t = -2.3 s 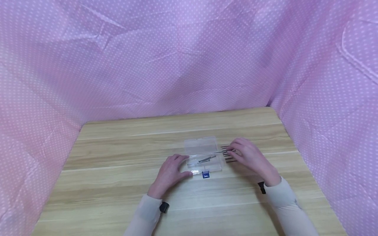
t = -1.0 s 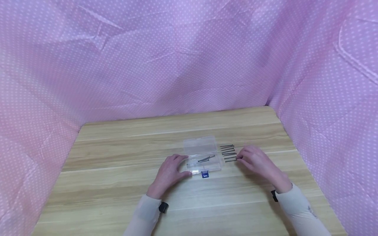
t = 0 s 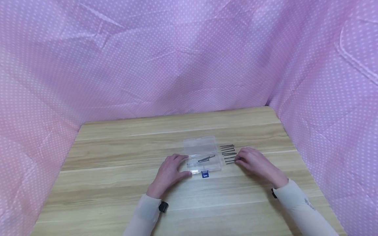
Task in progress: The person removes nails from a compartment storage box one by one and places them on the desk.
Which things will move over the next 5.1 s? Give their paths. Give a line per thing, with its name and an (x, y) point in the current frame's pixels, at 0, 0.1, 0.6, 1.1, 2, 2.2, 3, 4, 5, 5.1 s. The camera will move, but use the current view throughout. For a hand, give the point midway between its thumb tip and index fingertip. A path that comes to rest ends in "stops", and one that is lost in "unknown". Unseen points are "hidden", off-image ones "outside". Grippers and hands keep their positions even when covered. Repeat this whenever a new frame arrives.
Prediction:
right hand: (236, 163) (236, 163) (236, 163) (237, 160) (225, 154) (218, 155) (206, 158) stops

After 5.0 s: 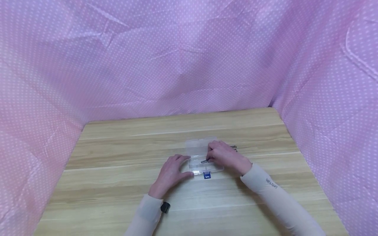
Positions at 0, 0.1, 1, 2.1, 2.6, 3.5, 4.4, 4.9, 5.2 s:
dark metal nail: (206, 161) (205, 161) (204, 161) (216, 151) (221, 148) (227, 143) stops
right hand: (207, 162) (207, 162) (207, 161) (219, 153) (226, 149) (231, 143) stops

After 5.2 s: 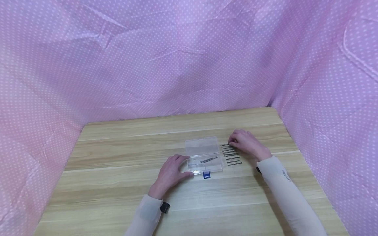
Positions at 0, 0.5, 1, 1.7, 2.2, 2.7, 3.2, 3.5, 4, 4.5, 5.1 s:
right hand: (229, 145) (229, 143) (224, 146) (214, 154) (209, 158) (207, 160) (206, 161) stops

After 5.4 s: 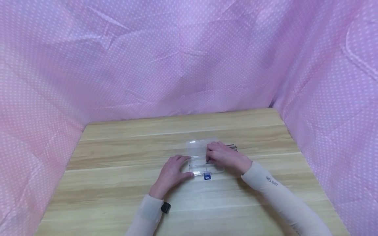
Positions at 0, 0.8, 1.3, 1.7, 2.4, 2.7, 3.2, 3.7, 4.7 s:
dark metal nail: (208, 163) (206, 160) (207, 161) (208, 163) (208, 163) (208, 162) (209, 159) (210, 154) (219, 147)
right hand: (207, 163) (207, 163) (209, 165) (208, 165) (207, 163) (208, 163) (208, 161) (209, 158) (219, 149)

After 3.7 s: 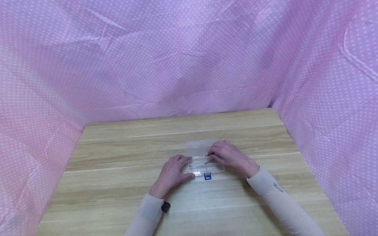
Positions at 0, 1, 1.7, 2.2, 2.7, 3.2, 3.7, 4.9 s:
dark metal nail: (210, 155) (219, 147) (224, 141) (226, 139) (227, 139) (226, 139) (226, 140) (225, 144)
right hand: (209, 158) (218, 149) (223, 144) (225, 140) (225, 139) (225, 140) (224, 141) (223, 143)

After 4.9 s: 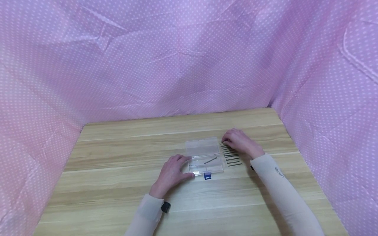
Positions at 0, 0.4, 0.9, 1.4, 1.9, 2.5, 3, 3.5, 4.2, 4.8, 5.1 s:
right hand: (223, 143) (223, 143) (222, 141) (219, 150) (213, 161) (211, 163) (211, 162) (213, 163) (214, 161) (214, 158) (215, 157)

